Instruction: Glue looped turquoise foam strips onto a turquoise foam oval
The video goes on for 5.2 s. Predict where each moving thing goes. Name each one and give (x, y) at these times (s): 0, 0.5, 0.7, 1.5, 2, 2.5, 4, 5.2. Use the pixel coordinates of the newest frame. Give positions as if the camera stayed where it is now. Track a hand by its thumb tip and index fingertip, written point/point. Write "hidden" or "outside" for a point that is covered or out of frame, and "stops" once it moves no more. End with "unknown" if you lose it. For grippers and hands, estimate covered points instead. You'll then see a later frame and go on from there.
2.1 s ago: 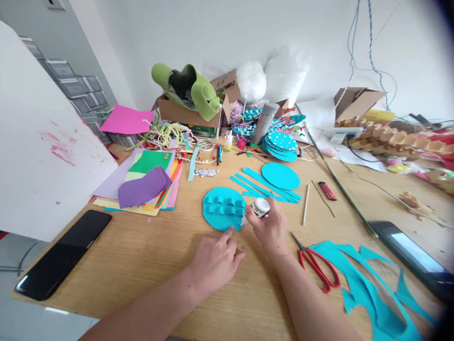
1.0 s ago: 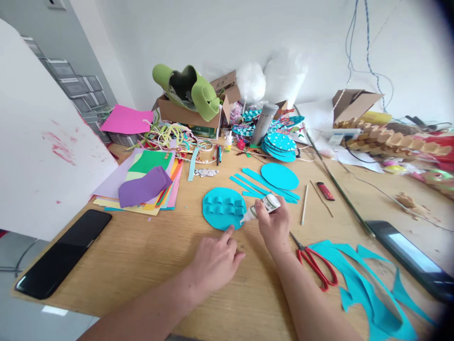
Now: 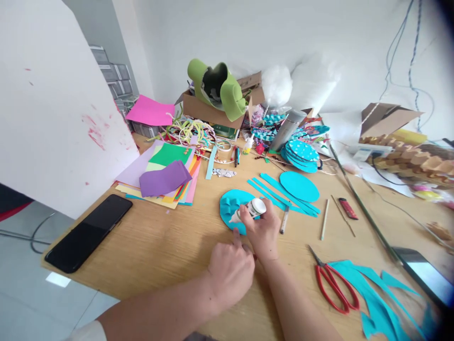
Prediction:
white glue bottle: (250, 209) (246, 211) (245, 212) (244, 212) (249, 211) (279, 205) (262, 213) (257, 213)
right hand: (241, 205)/(252, 212) (237, 207)/(248, 214) (235, 208)/(247, 214) (234, 208)/(246, 215) (242, 204)/(252, 212) (291, 194)/(287, 202) (252, 207)/(263, 216) (246, 209)/(256, 215)

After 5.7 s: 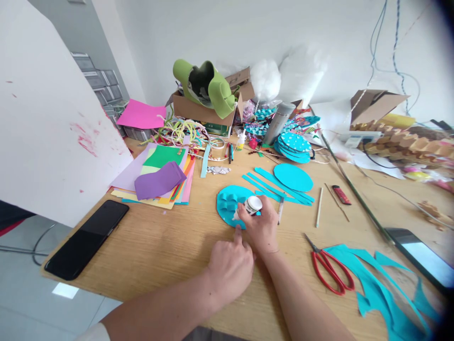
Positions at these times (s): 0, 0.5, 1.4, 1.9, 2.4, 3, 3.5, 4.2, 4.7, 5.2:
white glue bottle: (250, 207) (264, 205) (264, 206) (267, 206) (274, 205) (264, 206) (285, 198) (275, 206) (259, 185) (276, 228)
turquoise foam oval with looped strips: (235, 207) (235, 207) (235, 207) (235, 207) (235, 207) (235, 207) (235, 207) (228, 194) (225, 195) (225, 200)
left hand: (250, 253)/(243, 256) (251, 253)/(242, 253) (251, 253)/(241, 251) (251, 253)/(241, 252) (252, 254)/(242, 251) (251, 253)/(241, 252) (256, 251)/(246, 252) (231, 207)/(221, 228) (198, 185)/(200, 192) unknown
right hand: (239, 204)/(250, 207) (261, 196)/(266, 202) (253, 203)/(265, 208) (256, 202)/(267, 208) (266, 198)/(274, 205) (254, 203)/(265, 208) (299, 187)/(294, 195) (283, 189)/(280, 194) (270, 172)/(268, 178) (279, 209)/(275, 213)

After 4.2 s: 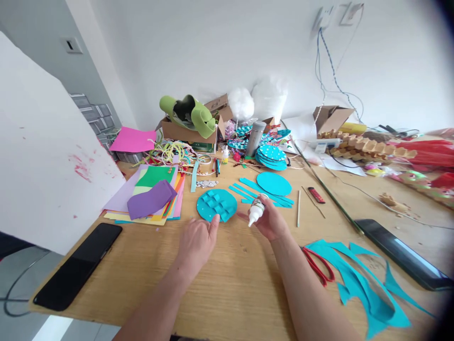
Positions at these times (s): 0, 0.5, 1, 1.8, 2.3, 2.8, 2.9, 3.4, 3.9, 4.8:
white glue bottle: (256, 211) (241, 194) (257, 230) (250, 207) (239, 212) (231, 215) (230, 213) (226, 211) (222, 215) (229, 213)
turquoise foam oval with looped strips: (216, 206) (214, 207) (213, 212) (213, 221) stops
left hand: (216, 216)/(211, 237) (187, 199)/(190, 206) unknown
right hand: (260, 195)/(259, 199) (248, 181)/(248, 186) (257, 213)/(256, 217) (258, 195)/(256, 198) (244, 201)/(243, 206) (228, 208)/(233, 210) (227, 207)/(232, 209) (220, 206)/(227, 209) (214, 213)/(222, 215) (221, 210)/(230, 213)

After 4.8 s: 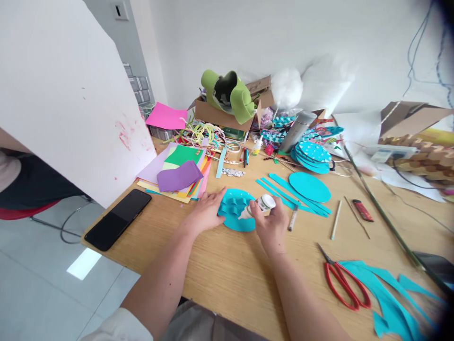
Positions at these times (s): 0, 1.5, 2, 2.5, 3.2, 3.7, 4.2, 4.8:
white glue bottle: (260, 207) (245, 207) (245, 208) (249, 206) (270, 203) (268, 208) (263, 209) (263, 209)
left hand: (222, 217)/(227, 188) (223, 222)/(230, 203) stops
right hand: (251, 201)/(260, 206) (236, 207)/(245, 210) (237, 206)/(245, 208) (241, 203)/(250, 208) (263, 197)/(270, 203) (258, 204)/(269, 211) (253, 205)/(264, 209) (253, 204)/(263, 209)

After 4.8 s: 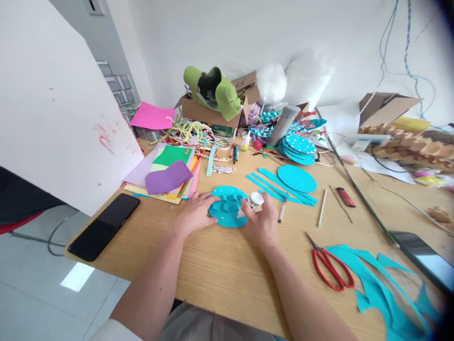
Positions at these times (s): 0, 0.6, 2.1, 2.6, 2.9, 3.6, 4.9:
white glue bottle: (252, 204) (266, 199) (268, 200) (233, 199) (231, 201) (230, 201) (237, 203)
left hand: (217, 221)/(221, 200) (216, 220)/(221, 201) (216, 220)/(221, 201) (206, 209)/(218, 199) (206, 206)/(218, 201) (207, 206)/(218, 201) (210, 209)/(217, 200)
right hand: (242, 200)/(252, 204) (259, 194)/(266, 200) (260, 195)/(267, 202) (222, 197)/(232, 201) (218, 199)/(229, 202) (217, 199)/(228, 202) (225, 200)/(236, 203)

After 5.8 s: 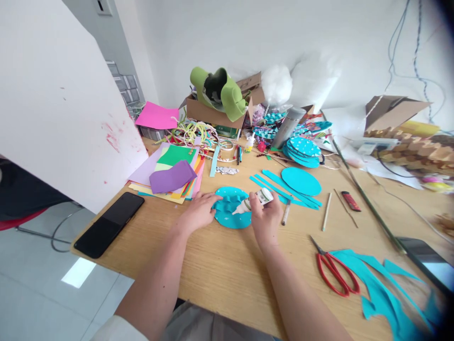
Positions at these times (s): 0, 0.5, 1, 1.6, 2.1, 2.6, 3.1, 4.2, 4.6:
white glue bottle: (255, 201) (266, 193) (272, 192) (267, 193) stops
turquoise foam strip: (286, 193) (286, 193) (286, 193) (286, 193) (286, 193) (287, 187) (307, 175) (241, 201) (244, 194)
left hand: (213, 210)/(222, 199) (211, 198)/(216, 189) (213, 194)/(214, 185) (213, 194)/(214, 185) (213, 194)/(214, 186) (214, 194)/(215, 186) (223, 192)/(224, 190) (224, 189)/(220, 194) (222, 186)/(222, 195)
right hand: (252, 192)/(257, 198) (281, 183)/(274, 190) (266, 190)/(277, 190) (311, 182)/(309, 183) (307, 200)/(306, 202) (309, 201)/(308, 200) (318, 170)/(314, 169) (263, 219)/(252, 214) (262, 203)/(269, 212)

